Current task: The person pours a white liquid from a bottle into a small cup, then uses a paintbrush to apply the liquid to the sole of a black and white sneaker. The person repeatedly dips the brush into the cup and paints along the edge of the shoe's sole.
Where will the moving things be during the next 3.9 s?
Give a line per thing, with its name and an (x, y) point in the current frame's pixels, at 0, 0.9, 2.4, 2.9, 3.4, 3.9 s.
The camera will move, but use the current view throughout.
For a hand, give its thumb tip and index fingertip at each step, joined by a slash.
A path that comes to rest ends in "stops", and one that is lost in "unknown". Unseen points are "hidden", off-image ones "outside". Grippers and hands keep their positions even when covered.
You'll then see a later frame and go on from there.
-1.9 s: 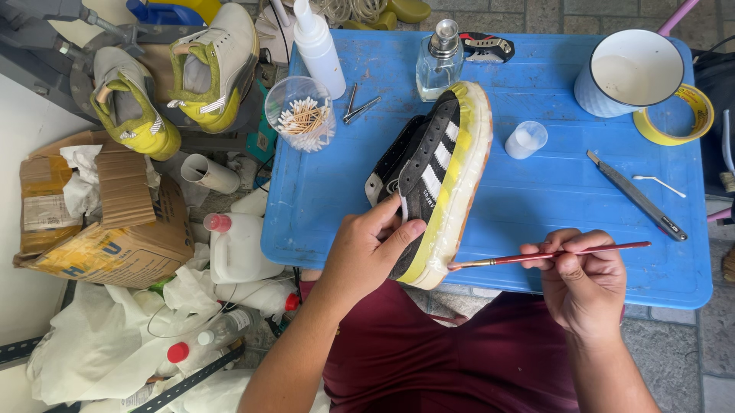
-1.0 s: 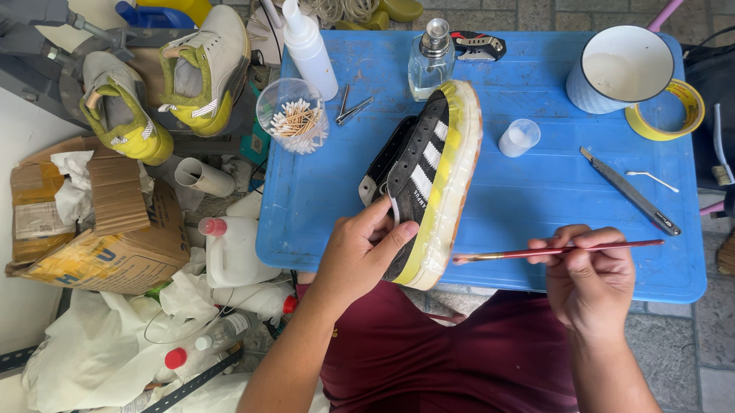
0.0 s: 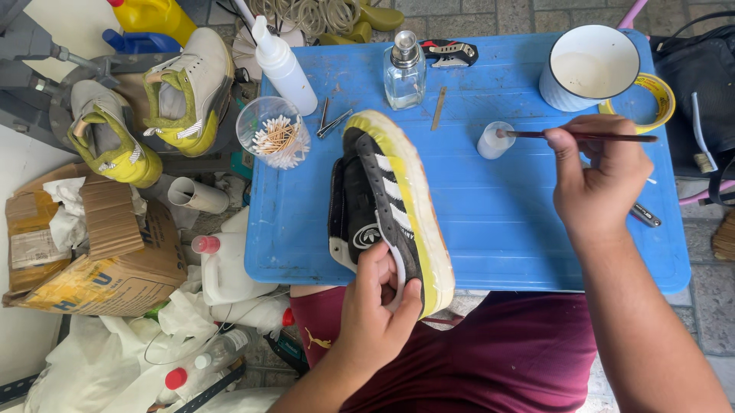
red-handled paintbrush: (578, 135) (601, 160) (545, 232) (563, 245) (553, 248) (561, 243)
left hand: (416, 283)/(392, 240) (423, 255)/(392, 217) (424, 244)/(389, 207) stops
right hand: (555, 126)/(577, 132) (630, 150)/(614, 162) (579, 228)/(570, 225) (589, 239)/(579, 242) (575, 254)/(575, 249) (582, 242)/(583, 241)

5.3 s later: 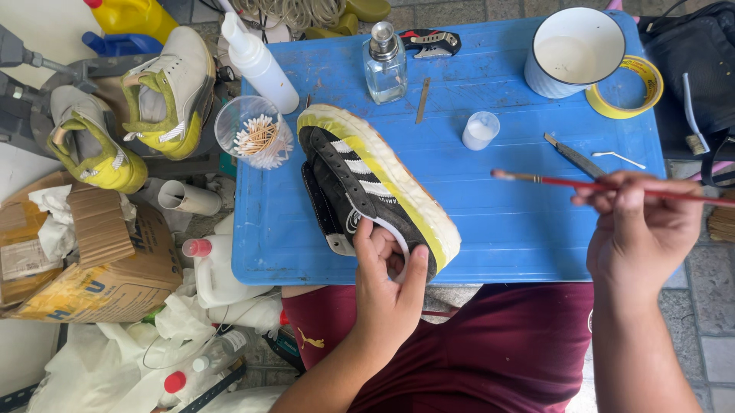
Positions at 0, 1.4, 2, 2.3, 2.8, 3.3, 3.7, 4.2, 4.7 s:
black sneaker with white stripes and yellow tape: (374, 189) (380, 189) (370, 201) (369, 210) (373, 223) stops
red-handled paintbrush: (612, 189) (582, 117) (543, 199) (532, 198) (532, 195) (581, 206) (518, 214) (541, 210) (588, 206)
left hand: (424, 254)/(377, 209) (445, 279)/(428, 256) (462, 253)/(446, 233) (466, 254)/(449, 234) (471, 269)/(452, 251) (472, 268)/(452, 252) (471, 265)/(449, 245) stops
right hand: (627, 186)/(633, 192) (607, 98)/(602, 105) (586, 188)/(561, 193) (569, 189)/(549, 192) (570, 185)/(550, 190) (614, 200)/(603, 200) (553, 214)/(541, 216) (578, 208)/(566, 210) (604, 199)/(603, 203)

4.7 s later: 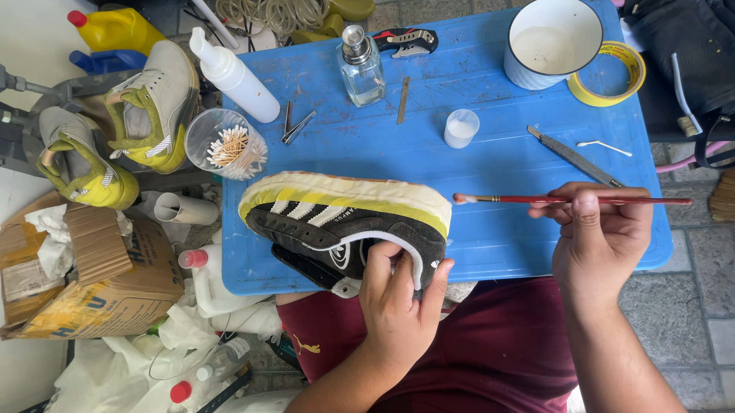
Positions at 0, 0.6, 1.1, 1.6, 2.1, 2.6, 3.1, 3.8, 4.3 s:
red-handled paintbrush: (572, 200) (578, 123) (558, 106) (544, 172) (544, 195) (524, 201) (529, 195) (565, 204) (589, 217)
left hand: (451, 264)/(428, 246) (456, 265)/(434, 247) (458, 261)/(433, 243) (456, 258)/(433, 238) (455, 258)/(429, 236) (453, 255)/(427, 232) (450, 256)/(422, 231) (446, 250)/(421, 230) (451, 246)/(428, 231)
right hand: (587, 192)/(588, 196) (559, 112)/(582, 121) (552, 91)/(562, 97) (581, 159)/(570, 164) (578, 192)/(573, 193) (559, 197)/(552, 190) (560, 191)/(555, 185) (587, 199)/(594, 204) (600, 209)/(618, 218)

